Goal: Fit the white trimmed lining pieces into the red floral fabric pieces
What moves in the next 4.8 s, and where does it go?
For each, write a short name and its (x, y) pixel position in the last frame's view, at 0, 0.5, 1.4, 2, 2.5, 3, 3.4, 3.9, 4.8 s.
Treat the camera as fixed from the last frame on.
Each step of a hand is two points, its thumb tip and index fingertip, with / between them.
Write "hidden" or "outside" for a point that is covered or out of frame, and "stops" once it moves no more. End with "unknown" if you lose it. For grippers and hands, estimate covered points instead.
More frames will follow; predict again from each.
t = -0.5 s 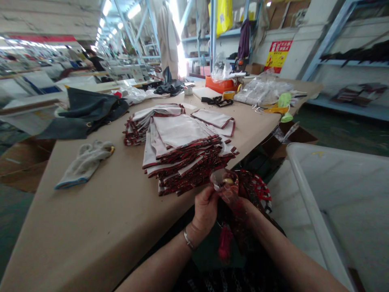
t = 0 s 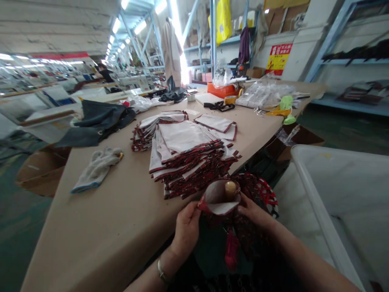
red floral pouch with white lining: (221, 201) (284, 171) (243, 229) (243, 229) (243, 229) (243, 229) (243, 229) (243, 229) hidden
red floral pouch with white lining: (184, 136) (184, 136) (181, 133) (175, 143) (172, 145) (172, 145) (170, 143) (172, 153) (245, 206)
left hand: (203, 207)/(207, 208) (179, 152)/(182, 150) (173, 141)/(179, 146) (168, 160)/(173, 164) (162, 170)/(167, 168) (160, 169)/(168, 168) (157, 167)/(163, 168) (157, 177)/(159, 178) (228, 193)/(224, 197)
right hand: (236, 208)/(231, 193) (273, 160)/(269, 165) (182, 139)/(180, 137) (177, 158)/(176, 157) (181, 159)/(181, 163) (181, 160)/(181, 164) (165, 163)/(169, 164) (201, 165)/(194, 160) (257, 187)/(234, 195)

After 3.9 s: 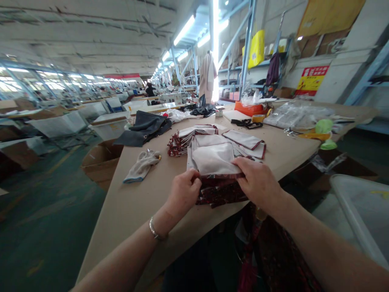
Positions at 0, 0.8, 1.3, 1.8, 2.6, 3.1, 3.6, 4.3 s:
red floral pouch with white lining: (214, 161) (285, 224) (257, 225) (260, 227) (253, 219) (268, 193) (286, 241) (286, 248)
left hand: (198, 179)/(199, 180) (265, 207)/(259, 211) (248, 218)/(250, 221) (256, 221)/(254, 210) (258, 231)/(247, 212) (255, 202)/(247, 199) (212, 163)/(215, 161) (211, 164)/(214, 168)
right hand: (239, 175)/(231, 170) (300, 207)/(271, 211) unknown

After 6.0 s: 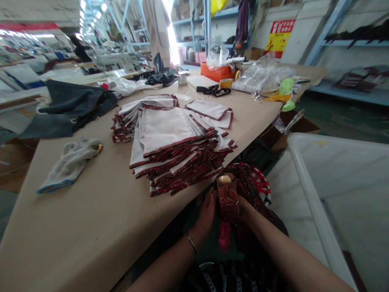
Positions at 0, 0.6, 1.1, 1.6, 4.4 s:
red floral pouch with white lining: (227, 199) (218, 193) hidden hidden hidden
red floral pouch with white lining: (169, 130) (169, 130) (169, 130) (169, 130) (222, 196)
right hand: (223, 191)/(221, 196) (233, 187)/(229, 188) unknown

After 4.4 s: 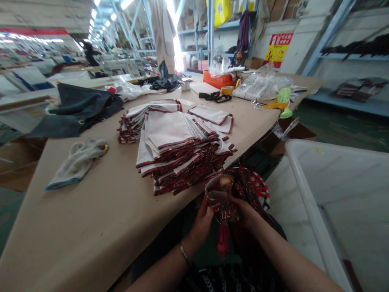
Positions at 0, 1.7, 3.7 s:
red floral pouch with white lining: (221, 199) (272, 152) hidden
red floral pouch with white lining: (170, 130) (170, 130) (242, 241)
left hand: (218, 204)/(218, 196) (159, 148)/(163, 145) (226, 203)/(216, 210)
right hand: (226, 199)/(222, 203) (268, 147)/(257, 146) (268, 217)/(244, 230)

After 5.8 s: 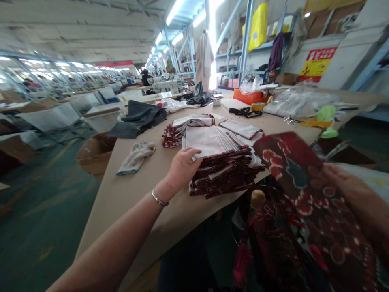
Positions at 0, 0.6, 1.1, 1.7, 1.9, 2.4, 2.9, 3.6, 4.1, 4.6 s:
red floral pouch with white lining: (310, 199) (269, 241) (269, 241) (269, 241) (269, 241) (269, 241) (269, 241) hidden hidden hidden
red floral pouch with white lining: (207, 141) (207, 141) (203, 138) (201, 139) (203, 139) (206, 139) (210, 119) (281, 244) (256, 202) (255, 204)
left hand: (200, 158)/(203, 154) (205, 159)/(207, 159) (200, 152)/(204, 156) (192, 148)/(195, 148) (187, 149)/(190, 148) (199, 151)/(204, 148) (200, 136)/(200, 134) (307, 280)/(292, 291) (244, 190)/(242, 194) (253, 215)/(246, 201)
right hand: (315, 170)/(305, 172) (273, 178)/(268, 175) (208, 151)/(206, 152) (207, 146)/(208, 150) (220, 146)/(219, 148) (216, 155)/(215, 150) (235, 119)/(227, 110) (315, 268)/(306, 287) unknown

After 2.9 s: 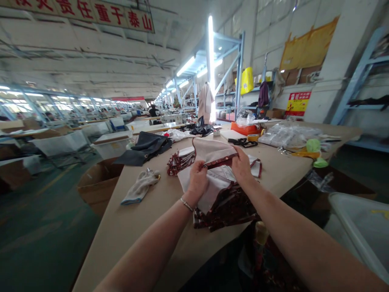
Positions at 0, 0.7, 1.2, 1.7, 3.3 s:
red floral pouch with white lining: (214, 152) (289, 280) (263, 237) (262, 239) hidden
left hand: (206, 167)/(206, 166) outside (249, 223)/(248, 227) (261, 252)/(252, 235) (213, 208)/(215, 205)
right hand: (235, 154)/(228, 146) outside unknown

